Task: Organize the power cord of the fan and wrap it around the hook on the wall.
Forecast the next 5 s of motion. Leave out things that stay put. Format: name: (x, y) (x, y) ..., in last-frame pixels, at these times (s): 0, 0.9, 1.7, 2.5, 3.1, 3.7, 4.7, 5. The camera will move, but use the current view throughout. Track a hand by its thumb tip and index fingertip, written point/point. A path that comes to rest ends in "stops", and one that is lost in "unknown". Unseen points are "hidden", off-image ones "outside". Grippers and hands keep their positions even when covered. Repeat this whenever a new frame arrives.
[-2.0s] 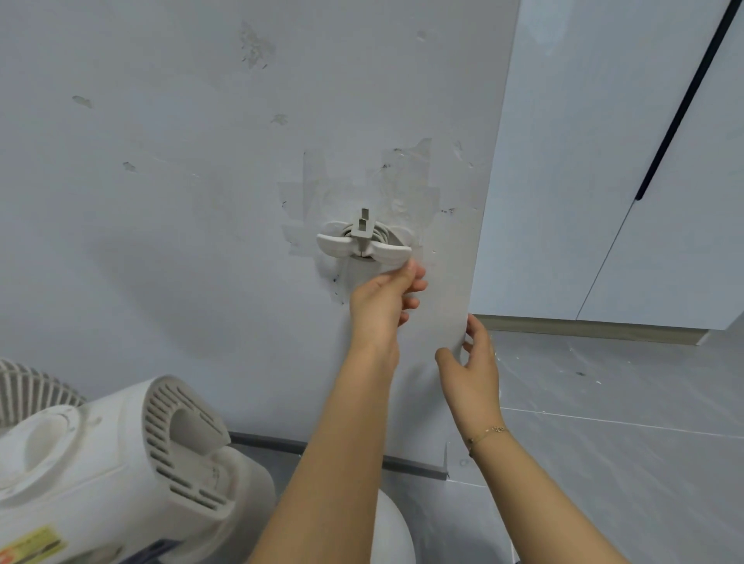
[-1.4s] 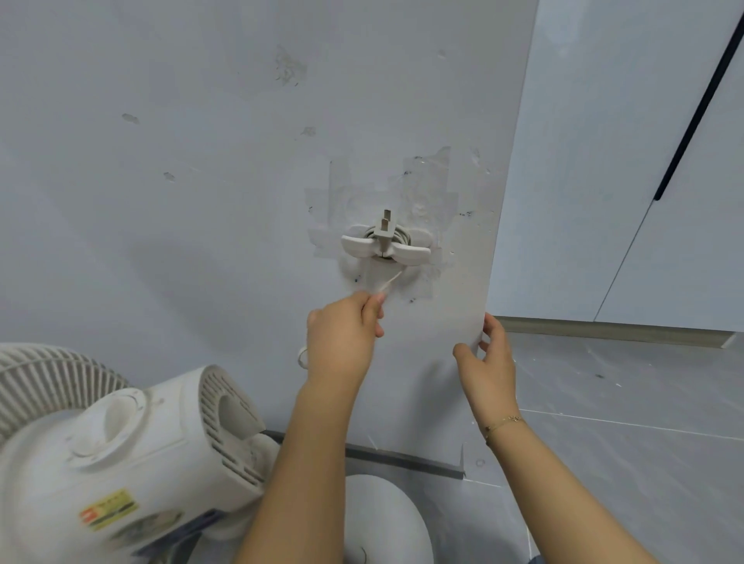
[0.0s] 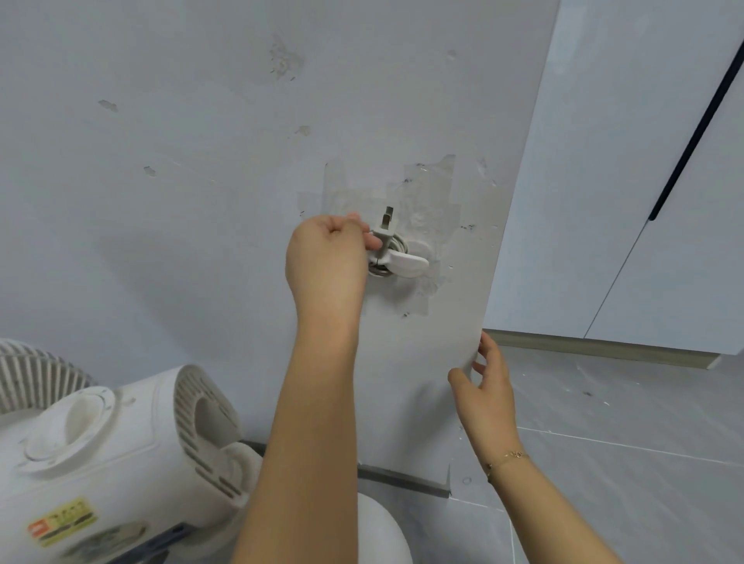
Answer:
left hand: (349, 220)/(374, 238) (377, 224)/(376, 234) (354, 263)/(370, 258) (401, 275)/(423, 289) (427, 243)/(454, 248) (431, 250)/(446, 266) (427, 276)/(425, 278) (424, 268)/(416, 279)
right hand: (455, 372)/(473, 330) (456, 375)/(475, 329) (443, 379)/(472, 334) (442, 376)/(471, 332) (463, 370)/(474, 339) (456, 370)/(464, 340) stops

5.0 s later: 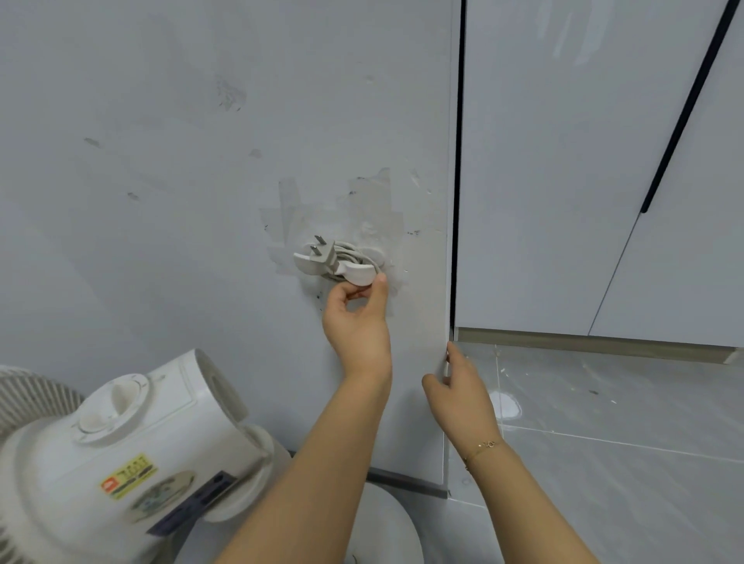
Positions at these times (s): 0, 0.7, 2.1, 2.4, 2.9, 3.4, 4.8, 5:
white power cord with plug: (345, 255) (345, 257) (339, 259) (338, 259) (337, 263) (313, 274) (337, 263) (344, 263)
white pedestal fan: (128, 465) (128, 465) (128, 465) (128, 465) (128, 465) (128, 465) (76, 449) (145, 388)
left hand: (380, 274)/(373, 284) (352, 296)/(363, 324) (297, 281)/(300, 293) (300, 258)/(307, 279) (299, 284)/(306, 286) (306, 292)/(305, 295) (296, 310)/(262, 305) (304, 276)/(285, 286)
right hand: (425, 377)/(433, 345) (446, 347)/(447, 318) (298, 367)/(280, 375) (290, 354)/(274, 359) (314, 331)/(307, 347) (318, 269)/(312, 250) (299, 343)/(288, 362) (305, 328)/(296, 342)

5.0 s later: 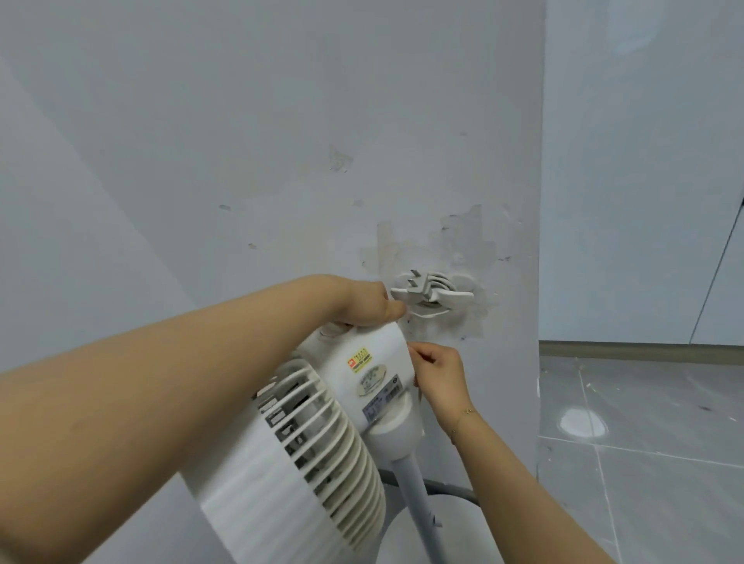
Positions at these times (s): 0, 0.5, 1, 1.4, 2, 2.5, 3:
white power cord with plug: (432, 288) (433, 288) (432, 288) (426, 285) (402, 307) (427, 290) (428, 295)
left hand: (405, 305)/(385, 314) (382, 325)/(393, 321) (391, 322)/(394, 320) (382, 316)/(389, 318) (391, 324)/(393, 322) (398, 322)/(398, 331) (363, 326)/(372, 332)
right hand: (402, 350)/(394, 363) (389, 352)/(382, 362) (390, 351)/(384, 363) (435, 296)/(445, 324) (417, 309)/(405, 292) (460, 331)/(446, 302) (489, 413)/(461, 384)

